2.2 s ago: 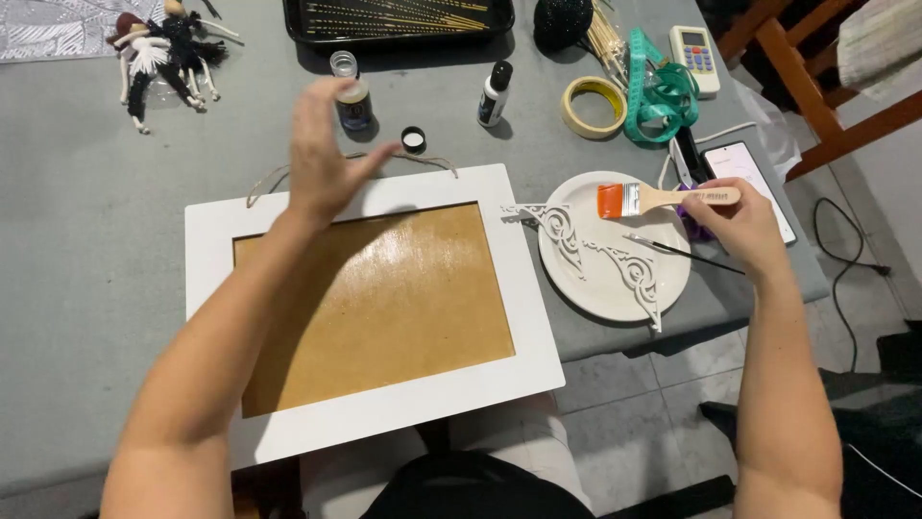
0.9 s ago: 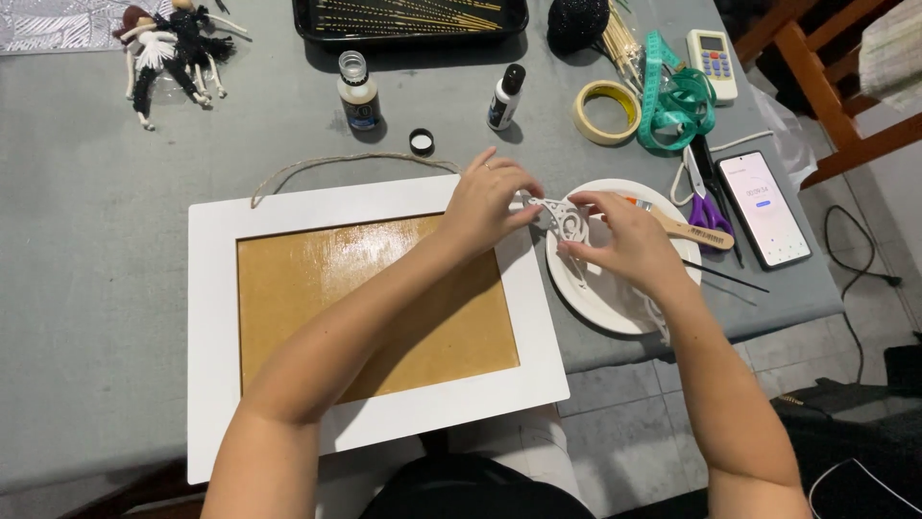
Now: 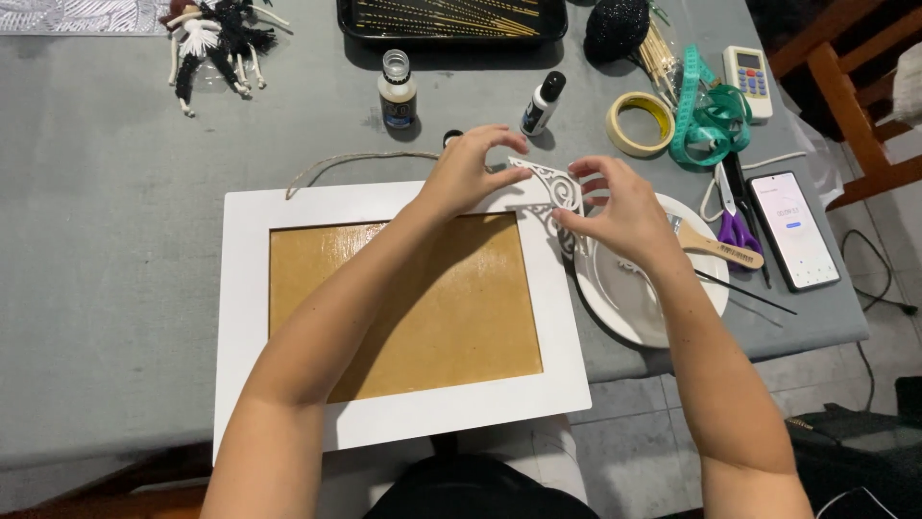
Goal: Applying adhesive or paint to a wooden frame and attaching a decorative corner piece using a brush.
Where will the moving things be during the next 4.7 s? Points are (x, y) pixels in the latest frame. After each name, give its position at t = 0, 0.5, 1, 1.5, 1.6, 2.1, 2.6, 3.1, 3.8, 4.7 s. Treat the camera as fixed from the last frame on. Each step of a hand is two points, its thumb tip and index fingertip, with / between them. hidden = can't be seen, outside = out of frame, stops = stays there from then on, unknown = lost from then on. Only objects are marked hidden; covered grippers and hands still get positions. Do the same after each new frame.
white ornate corner piece: (562, 190) (552, 183) (533, 192) stops
left hand: (528, 175)/(526, 150) (481, 178)/(481, 166) (481, 189)/(481, 179) (481, 187)/(482, 177) (481, 188)/(484, 178) (476, 187)/(481, 171) (475, 184)/(483, 166) (473, 182)/(481, 166) stops
right hand: (555, 221)/(577, 171) (540, 204)/(560, 168) (522, 213)/(538, 170) (521, 219)/(548, 162) (531, 219)/(557, 157) (546, 253)/(550, 165) (556, 259)/(547, 164) stops

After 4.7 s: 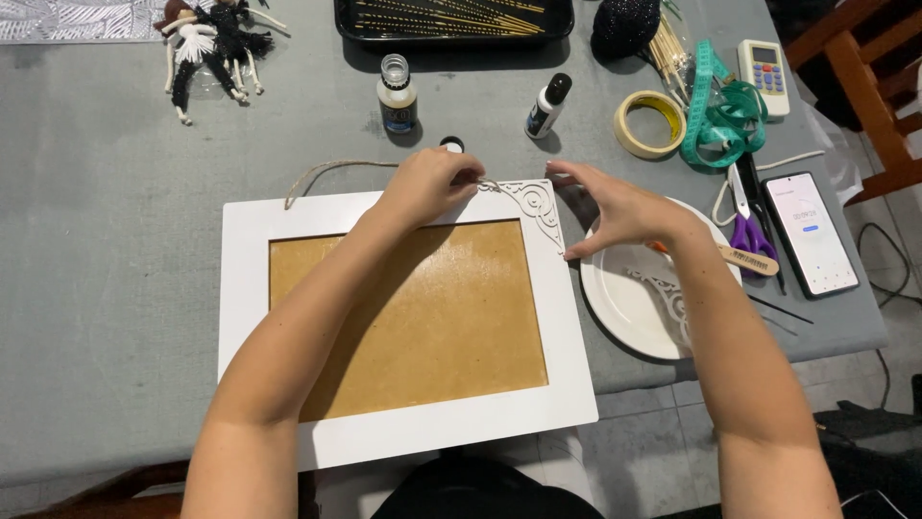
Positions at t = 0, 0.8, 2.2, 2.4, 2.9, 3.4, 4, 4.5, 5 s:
wide brush with orange bristles: (725, 254) (725, 254) (724, 241) (741, 233) (834, 271) (864, 297) (853, 280) stops
white ornate corner piece: (534, 202) (568, 178) (626, 241) stops
open clear adhesive bottle: (398, 98) (398, 98) (398, 100) (401, 97) (474, 100) (649, 171) (667, 187) stops
left hand: (471, 187)/(479, 172) (469, 183)/(477, 172) (418, 128)/(386, 86) (423, 116)/(396, 81) (496, 127)/(483, 85) (642, 199)/(658, 150) (648, 198)/(677, 163) (650, 180)/(671, 165) (651, 177)/(673, 164)
right hand: (568, 267)/(550, 166) (589, 250)/(590, 150) (757, 247)/(758, 240) (788, 246)/(790, 232) (883, 279)/(903, 276) (895, 313)/(906, 308) (873, 296)/(887, 297) (874, 296)/(885, 297) (869, 294)/(878, 295)

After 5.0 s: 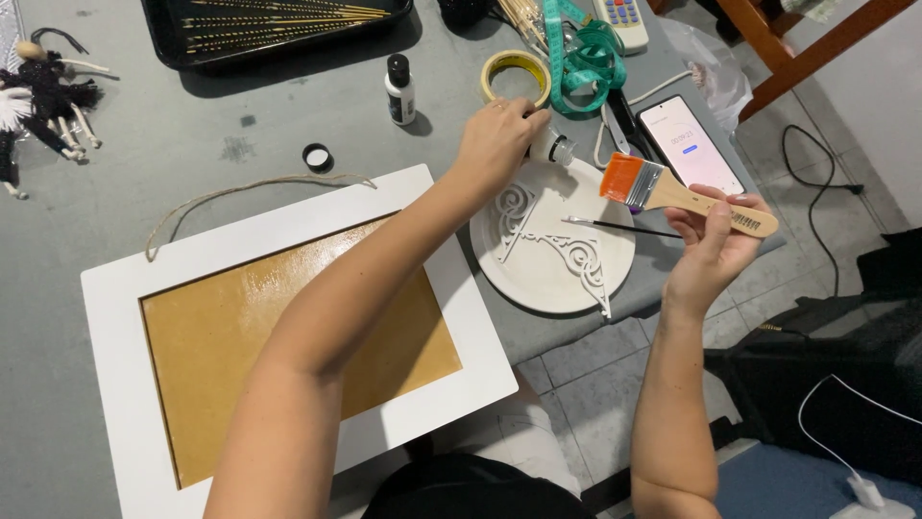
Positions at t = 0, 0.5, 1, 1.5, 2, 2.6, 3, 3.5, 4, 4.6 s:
wide brush with orange bristles: (677, 195) (677, 195) (677, 194) (676, 194) (653, 174) (656, 181) (626, 190) (588, 156) (581, 157) (579, 149)
open clear adhesive bottle: (545, 144) (548, 145) (548, 146) (549, 145) (558, 136) (499, 89) (270, 57) (199, 117) (202, 124) (202, 126)
left hand: (525, 135)/(540, 118) (524, 130)/(540, 123) (532, 131)/(546, 117) (528, 134)/(551, 114) (549, 156)/(558, 110) (507, 124)/(503, 74) (307, 90)/(283, 50) (236, 130)/(210, 106) (236, 135)/(210, 116) (245, 146)/(213, 119)
right hand: (723, 202)/(734, 201) (722, 201)/(731, 201) (721, 200)/(731, 200) (723, 201)/(728, 203) (707, 176)/(708, 178) (691, 177)/(707, 180) (652, 182)/(675, 190) (607, 135)/(636, 140) (582, 138)/(610, 128) (581, 130)/(609, 116)

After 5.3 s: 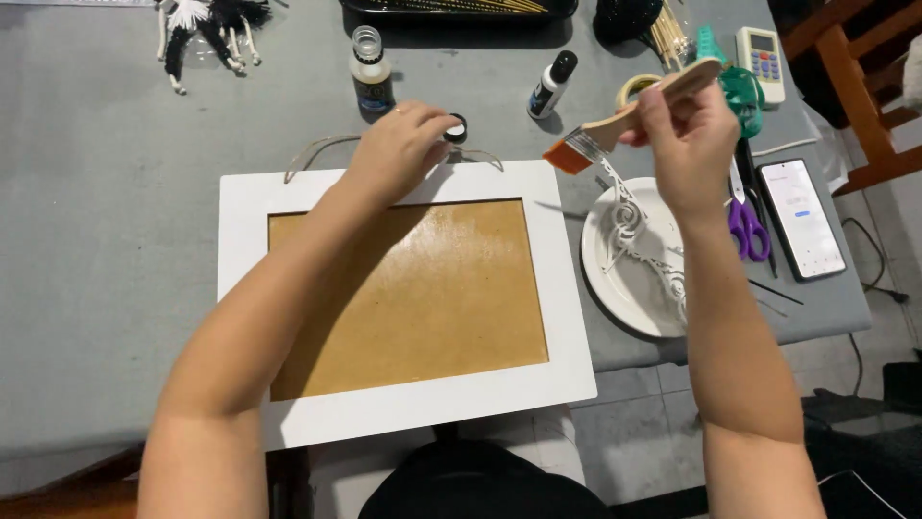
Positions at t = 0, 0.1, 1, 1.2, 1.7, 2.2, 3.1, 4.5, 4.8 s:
wide brush with orange bristles: (622, 123) (598, 124) (513, 112) (509, 111) (517, 109) (541, 110) (572, 111) (567, 195) (562, 167)
twine hanging cord: (351, 137) (351, 137) (370, 152) (369, 152) (372, 152) (371, 152) (372, 154) (373, 144) (373, 144)
left hand: (442, 145)/(455, 121) (465, 149)/(477, 129) (461, 191)/(467, 195) (464, 194)/(466, 197) (460, 194)/(463, 199) (458, 191)/(463, 202) (462, 176)/(461, 190) (454, 166)/(463, 163) (452, 167)/(462, 164)
right hand: (647, 88)/(648, 93) (610, 93)/(618, 99) (504, 90)/(533, 75) (496, 88)/(524, 73) (509, 84)/(535, 72) (536, 80)/(561, 74) (572, 88)/(597, 87) (567, 181)/(596, 177) (554, 162)/(582, 158)

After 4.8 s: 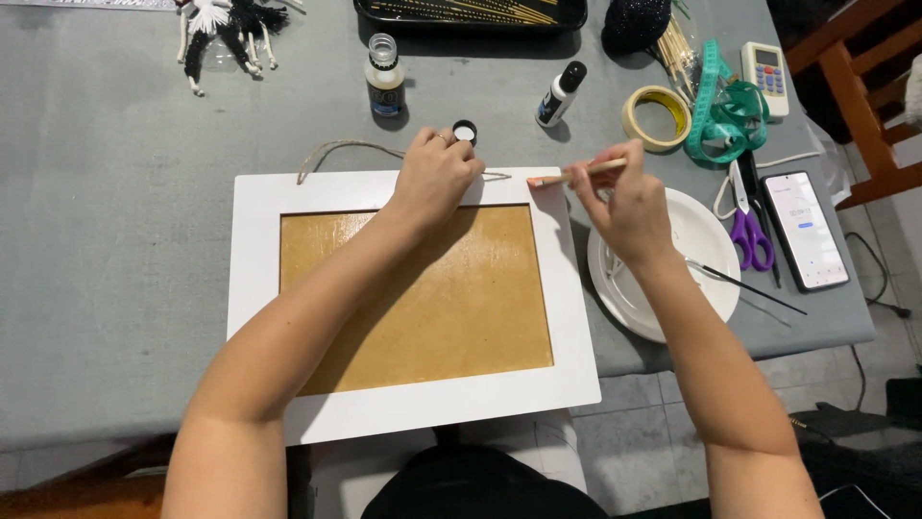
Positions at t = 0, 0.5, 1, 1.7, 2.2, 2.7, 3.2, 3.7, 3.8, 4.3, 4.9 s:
wide brush with orange bristles: (575, 174) (583, 207) (578, 178) (580, 212) (573, 160) (578, 179) (574, 169) (572, 185) (566, 171) (568, 154) (564, 128)
right hand: (568, 170)/(595, 166) (577, 181)/(605, 171) (575, 168)/(600, 166) (577, 185)/(604, 178) (570, 132)/(600, 127) (580, 150)/(602, 141) (575, 140)/(596, 136) (564, 156)/(587, 149) (559, 146)/(579, 144) (562, 133)/(592, 123) (563, 106)/(591, 97)

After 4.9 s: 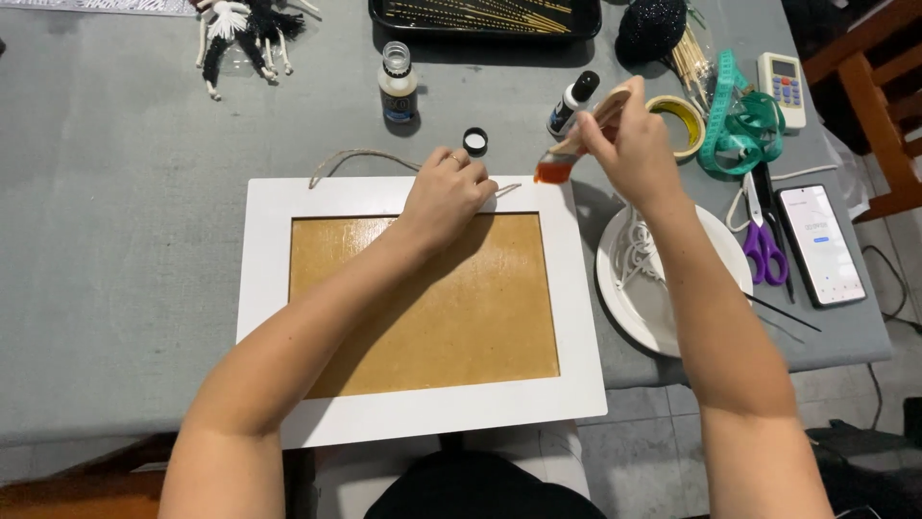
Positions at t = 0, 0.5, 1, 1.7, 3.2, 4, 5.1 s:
wide brush with orange bristles: (578, 138) (539, 120) (528, 114) (589, 181) (587, 195) (783, 199) (708, 317)
white ornate corner piece: (635, 245) (635, 245) (635, 245) (635, 245) (635, 245) (635, 245) (664, 245)
left hand: (480, 187)/(481, 193) (478, 208)/(479, 215) (491, 190)/(477, 208) (469, 179)/(472, 192) (468, 184)/(480, 185) (486, 202)/(485, 196) (627, 203)/(605, 188)
right hand: (577, 116)/(606, 108) (530, 89)/(561, 78) (521, 86)/(547, 72) (586, 149)/(611, 142) (584, 167)/(606, 157) (854, 206)/(864, 202) (736, 346)/(752, 351)

